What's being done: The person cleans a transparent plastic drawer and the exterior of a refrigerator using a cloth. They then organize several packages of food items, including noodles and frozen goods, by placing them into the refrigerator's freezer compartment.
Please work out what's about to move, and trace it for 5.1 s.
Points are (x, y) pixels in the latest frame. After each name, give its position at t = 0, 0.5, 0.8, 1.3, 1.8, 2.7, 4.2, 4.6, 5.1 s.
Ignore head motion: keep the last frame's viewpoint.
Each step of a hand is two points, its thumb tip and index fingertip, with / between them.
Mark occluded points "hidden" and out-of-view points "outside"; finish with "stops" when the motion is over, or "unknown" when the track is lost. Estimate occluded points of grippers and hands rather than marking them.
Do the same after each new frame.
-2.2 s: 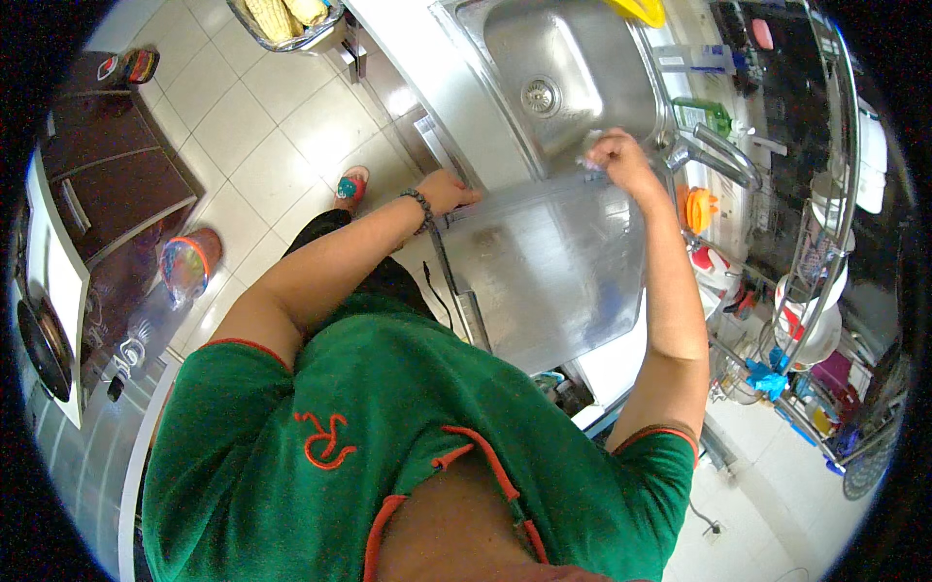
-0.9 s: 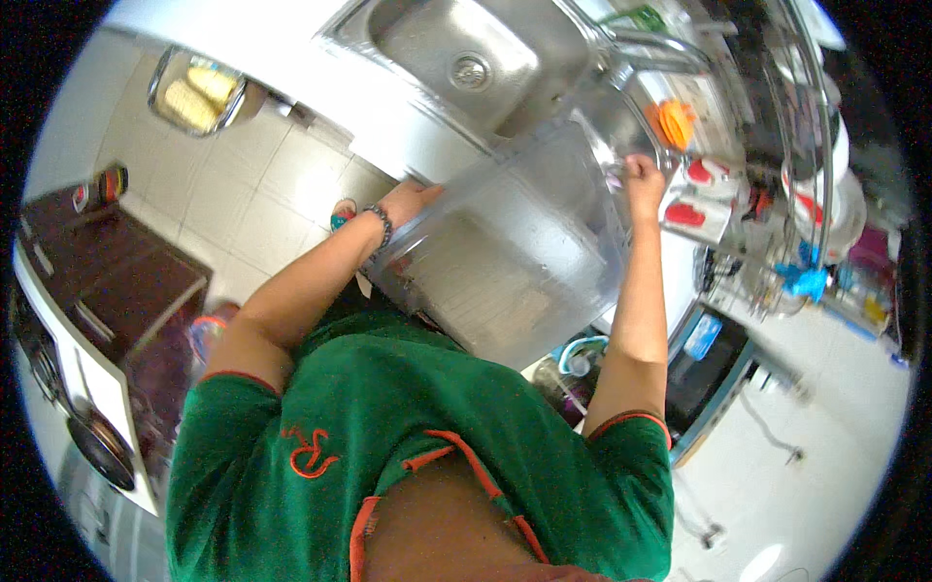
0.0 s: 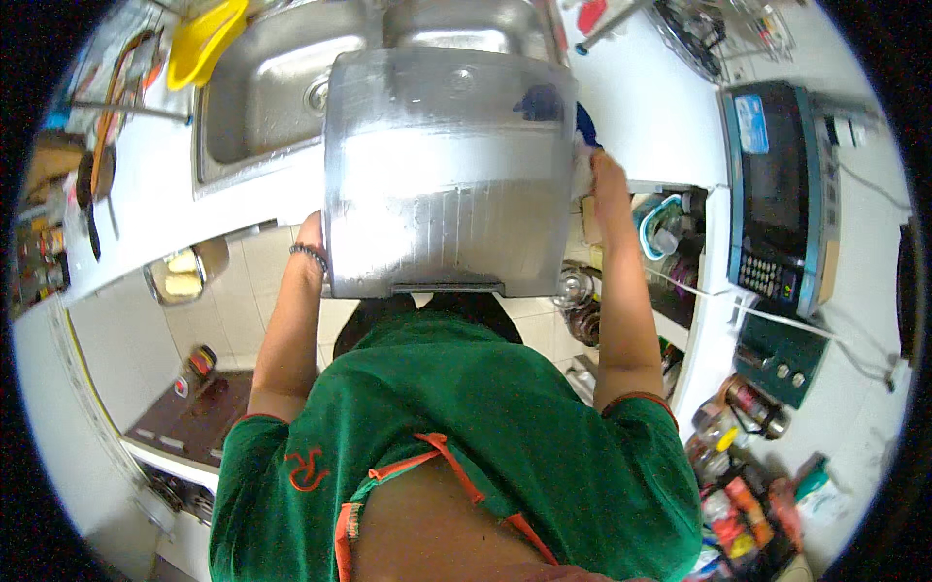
transparent plastic drawer: (449, 175) (432, 161) (425, 173) (425, 176) (425, 174) (448, 172) hidden hidden hidden
pale purple and white cloth: (582, 167) (563, 151) (558, 204) (581, 135) (562, 129) (554, 124) (562, 109) (553, 110) (551, 112)
left hand: (341, 204)/(357, 209) (323, 191)/(337, 197) (315, 197)/(327, 203) (313, 196)/(326, 201) (313, 196)/(326, 202) (461, 191)/(449, 118) unknown
right hand: (590, 155)/(581, 154) (565, 128)/(564, 126) (552, 182)/(563, 174) (578, 122)/(583, 120) (564, 107)/(564, 107) (551, 114)/(551, 100) (573, 88)/(572, 86) (558, 94)/(552, 82) (551, 98)/(550, 84)

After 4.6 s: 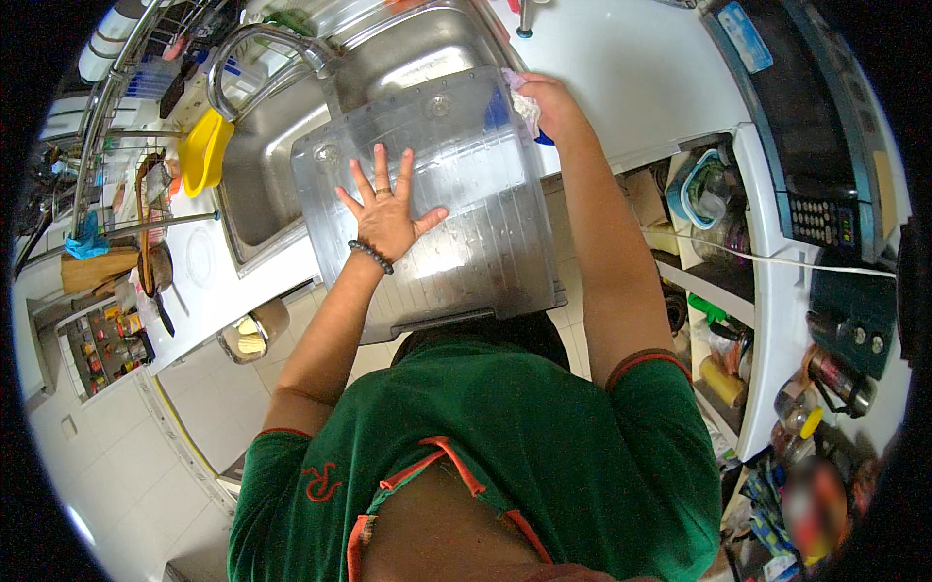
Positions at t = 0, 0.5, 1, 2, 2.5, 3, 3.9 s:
pale purple and white cloth: (523, 105) (526, 107) (532, 101) (529, 103) (516, 95) (525, 118) (530, 128)
right hand: (519, 87)/(512, 77) (519, 93)/(516, 78) (529, 90)/(522, 74) (524, 88)/(518, 78) (514, 93)/(504, 72) (524, 120)/(518, 106) (521, 126)/(514, 117)

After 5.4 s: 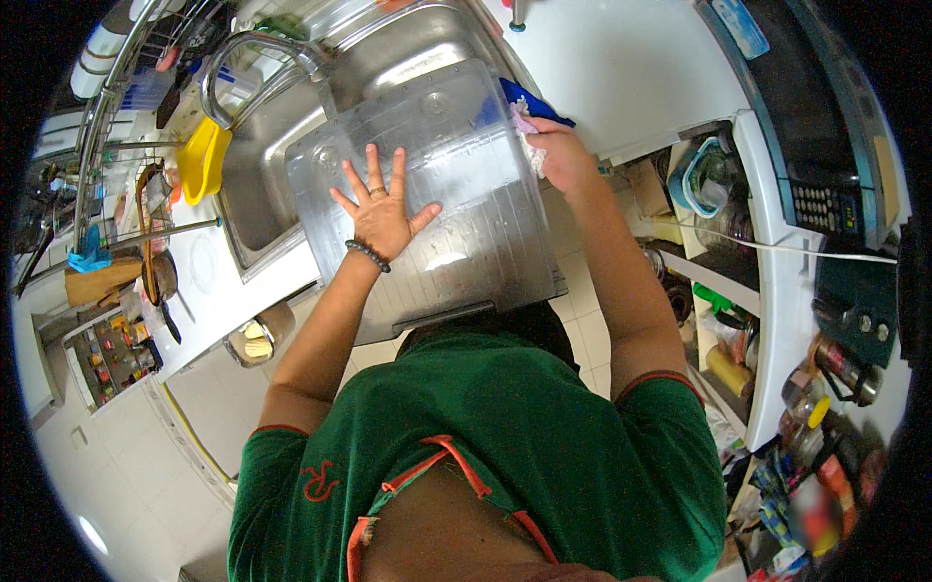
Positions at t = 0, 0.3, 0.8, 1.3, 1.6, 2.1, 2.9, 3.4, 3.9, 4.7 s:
pale purple and white cloth: (529, 141) (527, 136) (532, 153) (541, 178) (536, 167) (554, 251) (547, 182) (570, 237) (565, 278) (506, 272)
right hand: (525, 137)/(517, 121) (536, 137)/(528, 123) (530, 155)/(523, 138) (529, 155)/(521, 149) (531, 164)/(520, 149) (551, 249)/(538, 239) (545, 175)/(534, 153) (558, 210)/(549, 202) (564, 262)/(552, 250) (491, 297)/(483, 287)

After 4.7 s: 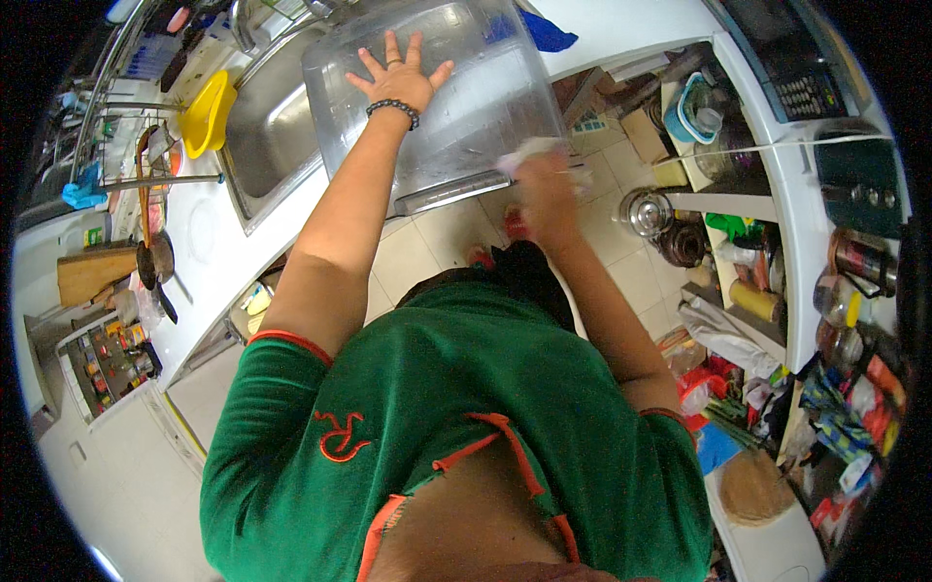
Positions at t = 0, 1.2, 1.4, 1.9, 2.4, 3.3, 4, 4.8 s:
transparent plastic drawer: (434, 99) (433, 102) (430, 100) (437, 92) (350, 33) (433, 84) (438, 84) (432, 90)
pale purple and white cloth: (536, 157) outside (348, 114) (597, 96) (532, 88) (581, 96) (479, 21) (483, 17)
left hand: (453, 67)/(417, 34) (360, 184)/(366, 195) (353, 186)/(364, 197) (360, 170)/(382, 173) (228, 167)/(207, 165) (427, 208)/(421, 188) (401, 163)/(362, 133) (361, 144)/(331, 122)
right hand: (523, 188)/(515, 174) (435, 19)/(423, 0) (358, 148)/(338, 142) (587, 80)/(583, 76) (550, 49)/(539, 55) (625, 81)/(601, 69) (507, 5)/outside (479, 23)/(474, 3)

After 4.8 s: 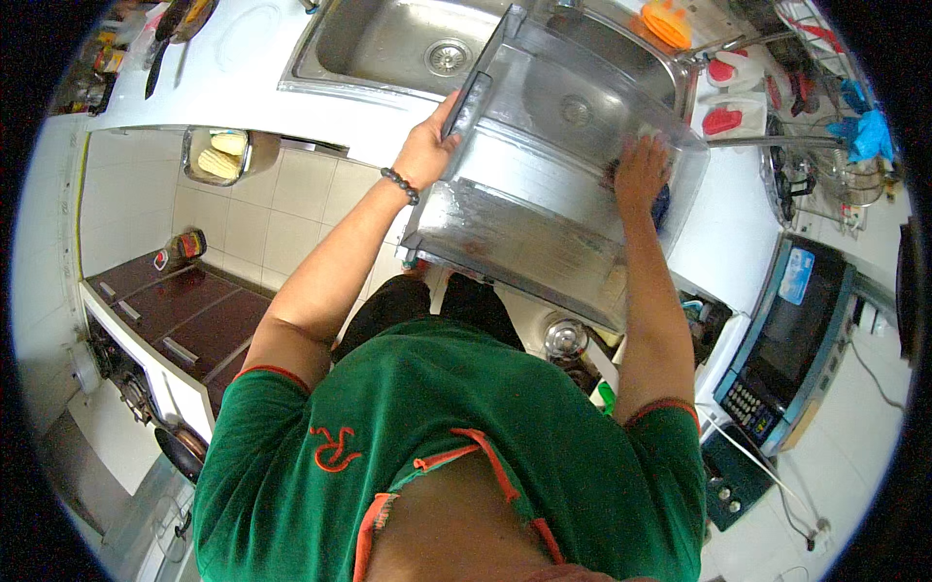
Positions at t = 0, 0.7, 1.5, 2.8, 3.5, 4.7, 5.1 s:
transparent plastic drawer: (553, 167) (547, 170) (550, 174) (552, 203) (563, 185) (572, 183) (543, 162)
pale purple and white cloth: (641, 150) (493, 234) (655, 168) (662, 318) (511, 202) (607, 241) (613, 247)
left hand: (456, 135)/(458, 91) (454, 135)/(457, 92) (455, 135)/(457, 93) (408, 172)/(430, 153) (390, 168)/(423, 137) (419, 175)/(445, 148) (394, 182)/(415, 156)
right hand: (633, 150)/(649, 135) (514, 256)/(489, 244) (643, 165)/(662, 152) (673, 326)/(678, 310) (515, 200)/(512, 185) (631, 256)/(620, 225) (648, 261)/(634, 221)

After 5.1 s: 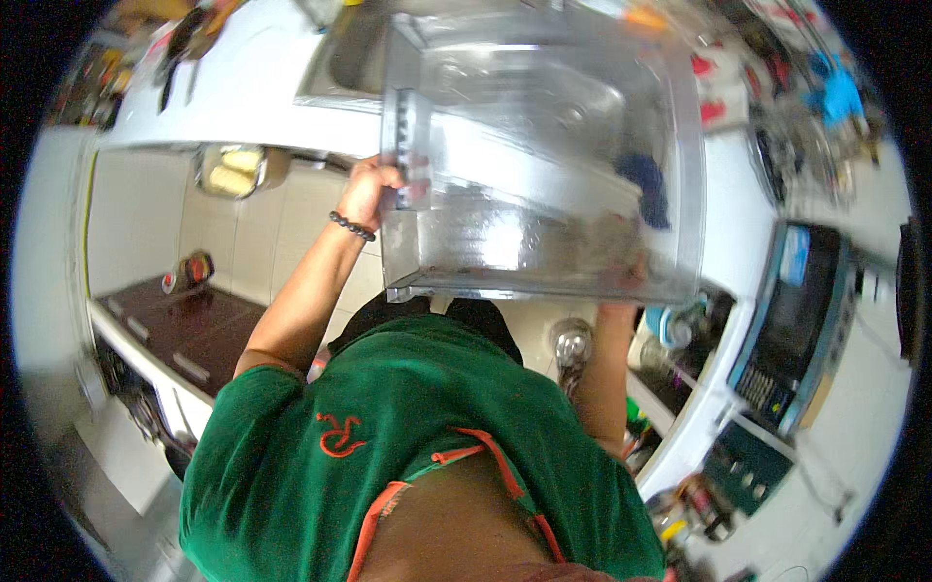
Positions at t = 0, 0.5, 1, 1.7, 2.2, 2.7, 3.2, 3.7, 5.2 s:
transparent plastic drawer: (539, 160) (399, 170) (249, 126) (261, 62) (266, 48) stops
pale purple and white cloth: (612, 244) (614, 204) (573, 146) (563, 89) (563, 48) (553, 46) (505, 25) (472, 27) (505, 33)
left hand: (401, 183)/(420, 161) (290, 276)/(297, 250) (234, 215)/(236, 216) (251, 128)/(260, 131) (328, 107)/(340, 113) (485, 60)/(479, 61) (499, 13)/(510, 25) (464, 41)/(458, 37) (505, 41)/(496, 31)
right hand: (646, 256)/(630, 219) (640, 189)/(622, 176) (600, 133)/(577, 124) (587, 64)/(577, 59) (556, 35)/(571, 23) (551, 31)/(570, 19) (513, 11)/(508, 15) (473, 12)/(478, 13) (526, 33)/(531, 25)

